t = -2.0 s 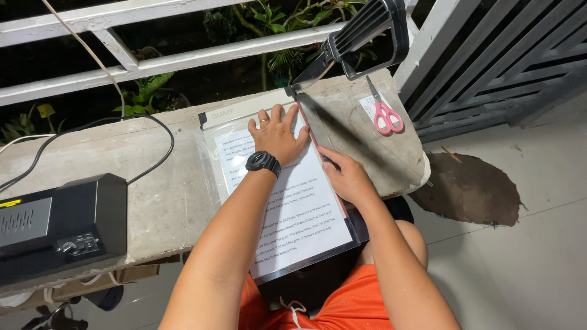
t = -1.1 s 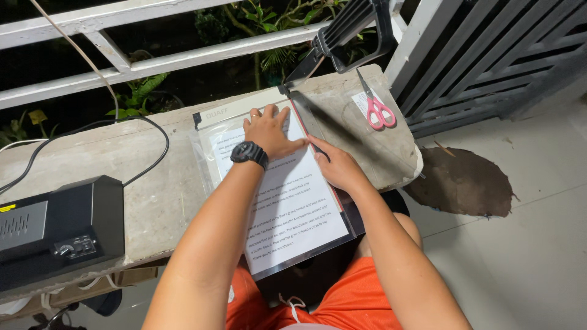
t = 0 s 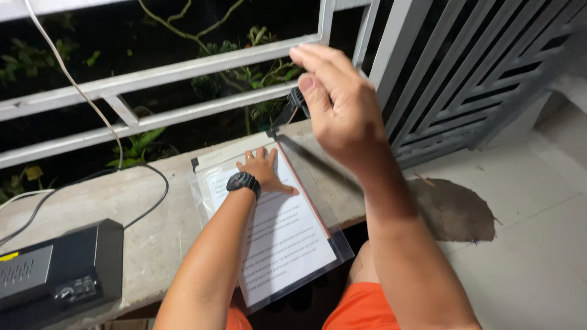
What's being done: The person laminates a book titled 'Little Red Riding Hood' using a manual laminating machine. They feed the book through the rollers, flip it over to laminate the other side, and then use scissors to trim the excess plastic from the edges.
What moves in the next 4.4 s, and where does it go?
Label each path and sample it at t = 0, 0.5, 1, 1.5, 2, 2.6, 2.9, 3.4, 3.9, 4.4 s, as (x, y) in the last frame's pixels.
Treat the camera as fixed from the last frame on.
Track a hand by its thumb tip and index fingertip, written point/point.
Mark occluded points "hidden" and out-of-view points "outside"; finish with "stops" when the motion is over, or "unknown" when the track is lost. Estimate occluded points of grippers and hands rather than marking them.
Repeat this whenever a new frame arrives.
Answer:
black paper cutter blade arm: (297, 99) (309, 131) (326, 184) (329, 208) (331, 215) (332, 222) (331, 223) (331, 226) (331, 213) (330, 195)
left hand: (298, 194)/(275, 150) (297, 194)/(274, 152) (297, 194)/(274, 151) (298, 195)/(274, 151) (298, 194)/(275, 151) (300, 194)/(276, 151) (300, 194)/(275, 150) (301, 195)/(274, 153) (310, 214)/(294, 184) (309, 216)/(293, 187)
right hand: (305, 77)/(292, 51) (315, 124)/(322, 120) (339, 209)/(344, 200) (339, 240)/(342, 211) (342, 248)/(344, 220) (342, 253)/(346, 229) (342, 256)/(346, 230) (343, 260)/(344, 231) (346, 244)/(344, 218) (398, 235)/(380, 214)

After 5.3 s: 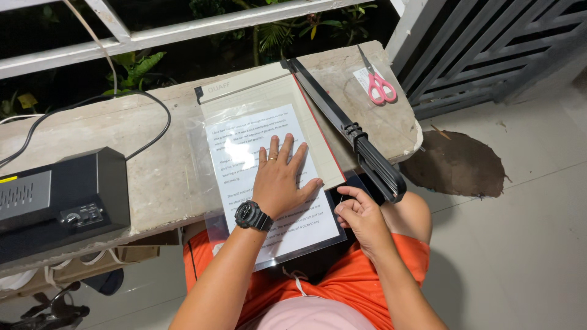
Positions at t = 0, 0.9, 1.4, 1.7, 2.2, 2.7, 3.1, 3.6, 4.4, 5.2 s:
laminated printed page: (268, 183) (248, 178) (245, 175) (245, 176) (242, 178) (242, 176) (239, 167) (244, 179) stops
pink-handled scissors: (376, 80) (376, 80) (376, 80) (376, 80) (376, 80) (377, 78) (374, 79) (423, 124) (343, 297) (355, 274)
clear plastic offcut strip: (354, 185) (357, 191) (364, 176) (382, 176) hidden hidden hidden hidden hidden (400, 178)
left hand: (321, 179)/(304, 145) (299, 178)/(284, 143) (294, 174)/(280, 138) (307, 226)/(299, 190) (320, 222)/(312, 187) (322, 209)/(312, 174) (319, 208)/(309, 175) (318, 241)/(320, 227) (335, 267)/(343, 260) (330, 260)/(336, 251)
right hand: (337, 208)/(340, 190) (330, 205)/(329, 207) (347, 194)/(348, 195) (379, 175)/(386, 175) (341, 139)/(346, 124) (384, 94)/(376, 86) (384, 96)/(382, 87) (407, 154)/(420, 121) outside/(328, 308) (348, 298)/(376, 263)

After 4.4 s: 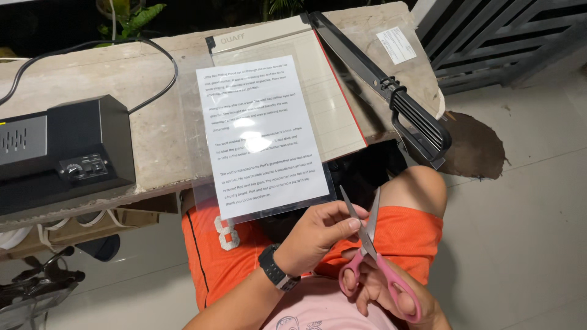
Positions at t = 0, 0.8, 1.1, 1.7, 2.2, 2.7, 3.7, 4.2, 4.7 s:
pink-handled scissors: (371, 251) (378, 232) (374, 228) (377, 237) (383, 238) (379, 245) (396, 239) (357, 240) (345, 233)
left hand: (359, 224)/(367, 218) (348, 221)/(353, 213) (354, 225)/(358, 216) (345, 230)/(343, 240) (341, 220)/(341, 231) (343, 242)/(336, 249) (328, 232)/(339, 233) (318, 231)/(327, 220) (325, 198)/(330, 200)
right hand: (411, 301)/(347, 266) (364, 259)/(398, 223) (380, 256)/(398, 222) (402, 252)/(397, 226) (408, 257)/(404, 230) (396, 263)/(393, 231) (392, 273)/(409, 233) (347, 260)/(340, 236) (338, 250)/(331, 232)

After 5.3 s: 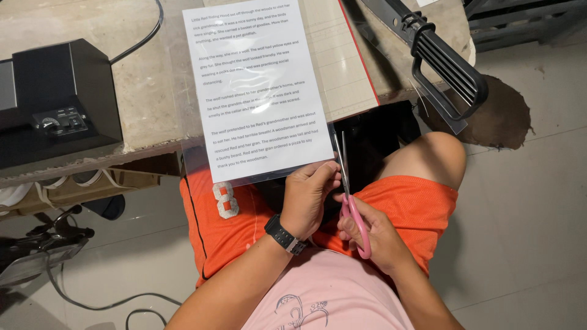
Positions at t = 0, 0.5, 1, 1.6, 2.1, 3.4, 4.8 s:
pink-handled scissors: (349, 198) (353, 189) (354, 190) (351, 189) stops
right hand: (340, 216)/(333, 198) (350, 210)/(339, 192) (348, 212)/(340, 198) (346, 212)/(338, 192) (345, 208)/(337, 193) (338, 208)/(336, 189) (340, 208)/(340, 186)

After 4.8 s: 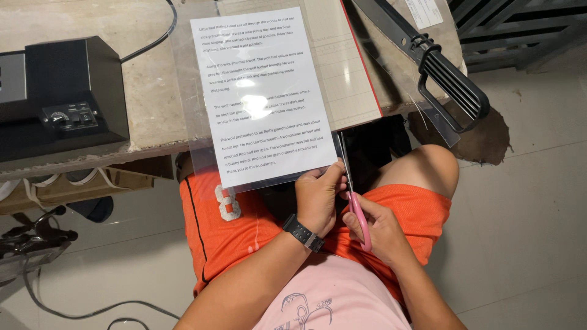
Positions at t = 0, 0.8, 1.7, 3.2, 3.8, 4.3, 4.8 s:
right hand: (343, 214)/(342, 193) (345, 213)/(339, 208) (346, 217)/(341, 202) (344, 219)/(342, 198) (341, 220)/(339, 214) (343, 215)/(338, 207) (341, 215)/(337, 209)

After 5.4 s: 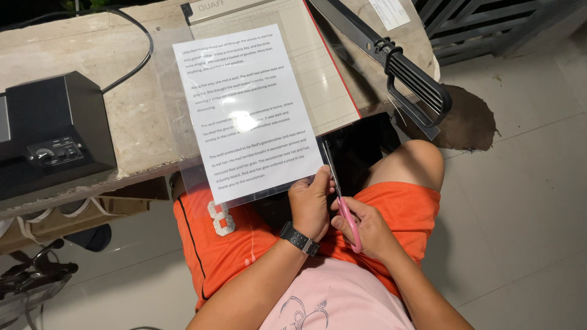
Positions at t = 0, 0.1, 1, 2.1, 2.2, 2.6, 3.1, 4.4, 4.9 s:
left hand: (328, 165)/(329, 174) (327, 166)/(328, 175) (327, 165)/(327, 174) (328, 166)/(330, 176) (328, 165)/(329, 176) (330, 166)/(331, 176) (329, 166)/(330, 176) (330, 167)/(330, 177) (320, 162)/(319, 167)

